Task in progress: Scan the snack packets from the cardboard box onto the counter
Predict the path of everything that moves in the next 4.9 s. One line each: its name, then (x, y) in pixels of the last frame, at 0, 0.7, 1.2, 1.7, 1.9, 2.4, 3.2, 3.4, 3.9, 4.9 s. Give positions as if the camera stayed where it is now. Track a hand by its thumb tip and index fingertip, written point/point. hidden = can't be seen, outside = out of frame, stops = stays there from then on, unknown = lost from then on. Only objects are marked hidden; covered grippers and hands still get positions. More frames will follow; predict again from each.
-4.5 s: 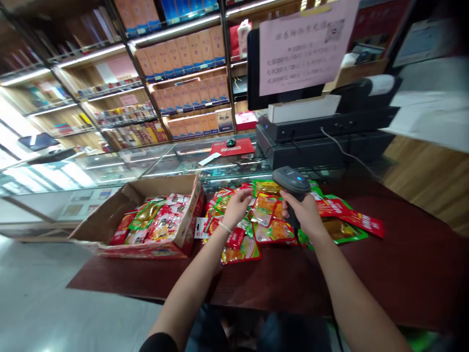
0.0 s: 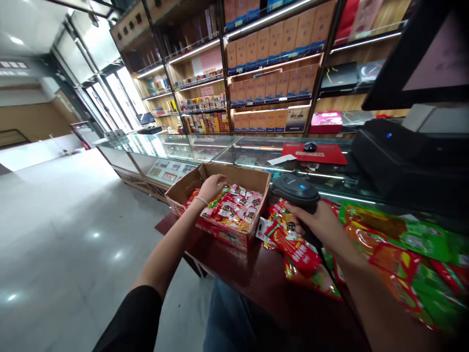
black barcode scanner: (296, 191) (279, 195) (334, 198) (412, 225) (405, 228) (364, 233) outside outside outside (269, 193)
green snack packet: (215, 200) (216, 189) (239, 168) (304, 179) (297, 190) (289, 198) (413, 260) (424, 260) (440, 267) (440, 267)
left hand: (225, 183)/(227, 179) (217, 203)/(215, 196) (233, 175)/(232, 173) (314, 191)/(305, 186) (312, 202)/(300, 199) (304, 207)/(296, 207) (399, 259)/(414, 264) (430, 284)/(444, 277) (405, 263)/(414, 254) (218, 195)/(221, 192)
right hand: (284, 206)/(293, 215) (269, 208)/(279, 218) (319, 214)/(330, 233) (384, 233)/(393, 251) (384, 237)/(388, 247) (354, 247)/(352, 235) outside outside outside (260, 206)/(268, 214)

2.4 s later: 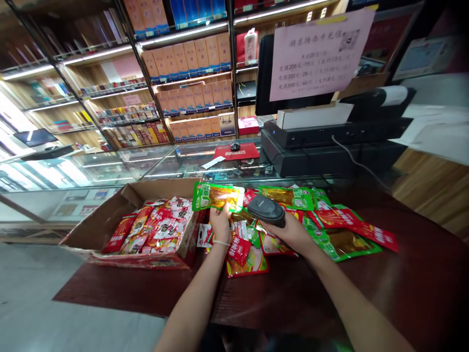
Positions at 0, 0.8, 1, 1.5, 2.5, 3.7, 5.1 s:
black barcode scanner: (267, 210) (390, 212) (411, 220) (384, 215) (188, 201) (243, 203) (273, 214)
green snack packet: (218, 198) (299, 217) (304, 213) (312, 215) stops
long red snack packet: hidden hidden hidden hidden hidden (172, 191) (224, 202)
left hand: (228, 203)/(225, 204) (290, 221)/(298, 220) (307, 230)/(312, 221) (293, 222)/(296, 213) (151, 217)/(155, 212) (156, 174)/(182, 175) (233, 207)/(231, 206)
right hand: (262, 224)/(262, 214) (368, 223)/(371, 232) (385, 229)/(388, 242) (362, 227)/(366, 239) (180, 218)/(192, 223) (231, 217)/(242, 229) (265, 226)/(270, 230)

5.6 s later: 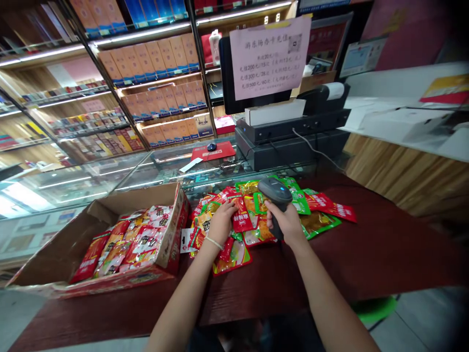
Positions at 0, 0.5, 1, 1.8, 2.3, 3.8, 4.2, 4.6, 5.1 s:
black barcode scanner: (275, 192) (233, 193) (183, 194) (176, 207) (199, 189) (297, 144) (245, 154) (191, 192) (184, 205)
small pink snack packet: hidden hidden hidden hidden (151, 198) (251, 200) (248, 203) stops
left hand: (229, 216)/(240, 210) (225, 211)/(231, 201) (137, 215)/(138, 212) (145, 244)/(144, 241) (147, 204)/(147, 202) (251, 200)/(250, 195) (186, 189)/(190, 186) (154, 223)/(156, 221) (162, 244)/(165, 233)

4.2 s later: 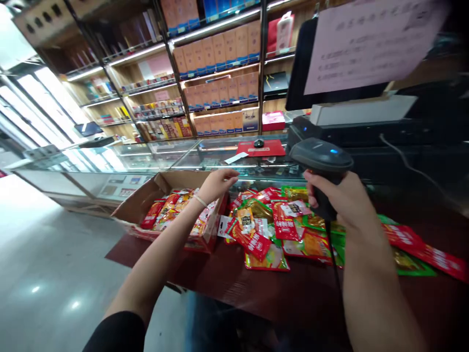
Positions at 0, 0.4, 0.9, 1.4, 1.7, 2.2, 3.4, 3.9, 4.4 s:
black barcode scanner: (321, 156) (245, 184) (234, 194) (247, 184) (263, 175) (282, 170) (340, 159) (329, 159) (250, 183)
small pink snack packet: hidden hidden hidden (200, 185) (207, 176) (212, 182) hidden hidden hidden
left hand: (238, 180)/(240, 178) (200, 202)/(202, 201) (203, 222)/(206, 213) (198, 184)/(198, 186) (202, 173)/(203, 172) (207, 165)/(224, 171) (278, 193)/(276, 186) (278, 194)/(280, 186) (186, 194)/(188, 191)
right hand: (293, 176)/(300, 184) (238, 201)/(249, 211) (226, 207)/(237, 214) (239, 199)/(249, 210) (252, 192)/(259, 200) (269, 186)/(274, 191) (321, 175)/(330, 182) (309, 176)/(318, 183) (240, 200)/(252, 209)

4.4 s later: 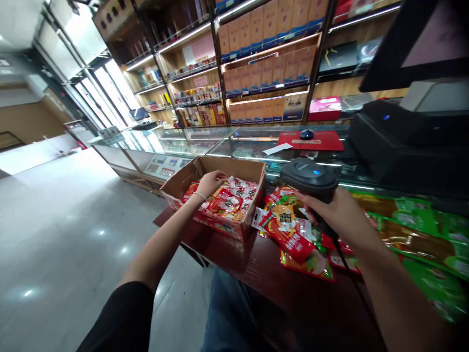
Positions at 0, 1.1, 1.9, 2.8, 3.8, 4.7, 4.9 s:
black barcode scanner: (310, 178) (352, 178) (385, 211) (344, 220) (393, 211) (331, 198) (303, 180)
long red snack packet: hidden (252, 161) (283, 194) (282, 193) (311, 213) (307, 210) (307, 210)
left hand: (225, 181)/(226, 177) (252, 157)/(253, 158) (292, 193)/(287, 186) (297, 199)/(284, 191) (301, 218)/(316, 205) (238, 187)/(240, 184) (237, 199)/(236, 197)
right hand: (295, 195)/(307, 208) (333, 194)/(343, 208) (364, 219)/(369, 236) (335, 231)/(335, 224) (367, 217)/(370, 233) (316, 211)/(324, 223) (292, 197)/(303, 210)

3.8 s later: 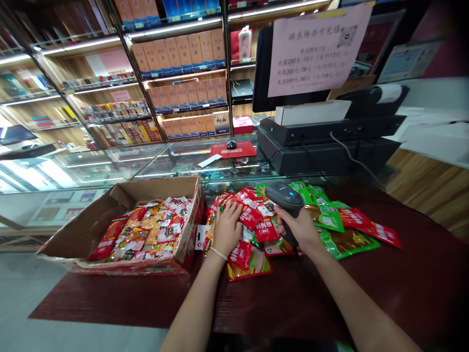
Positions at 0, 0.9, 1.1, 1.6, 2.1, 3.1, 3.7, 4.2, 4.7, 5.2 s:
black barcode scanner: (284, 197) (245, 199) (218, 190) (231, 183) (247, 174) (257, 185) (285, 168) (362, 153) (286, 168) (217, 181)
long red snack packet: hidden hidden hidden hidden (158, 190) (223, 192) (236, 191) (284, 193) stops
left hand: (236, 222)/(244, 206) (169, 210)/(172, 206) (174, 223)/(172, 221) (169, 225)/(166, 225) (153, 191)/(151, 187) (228, 196)/(226, 193) (236, 200)/(240, 192) (286, 203)/(290, 192) (275, 196)/(275, 186) (140, 201)/(142, 194)
right hand: (272, 207)/(278, 218) (236, 216)/(246, 224) (211, 210)/(225, 219) (223, 201)/(235, 211) (236, 192)/(242, 199) (256, 202)/(256, 191) (281, 185)/(284, 184) (346, 169)/(350, 178) unknown

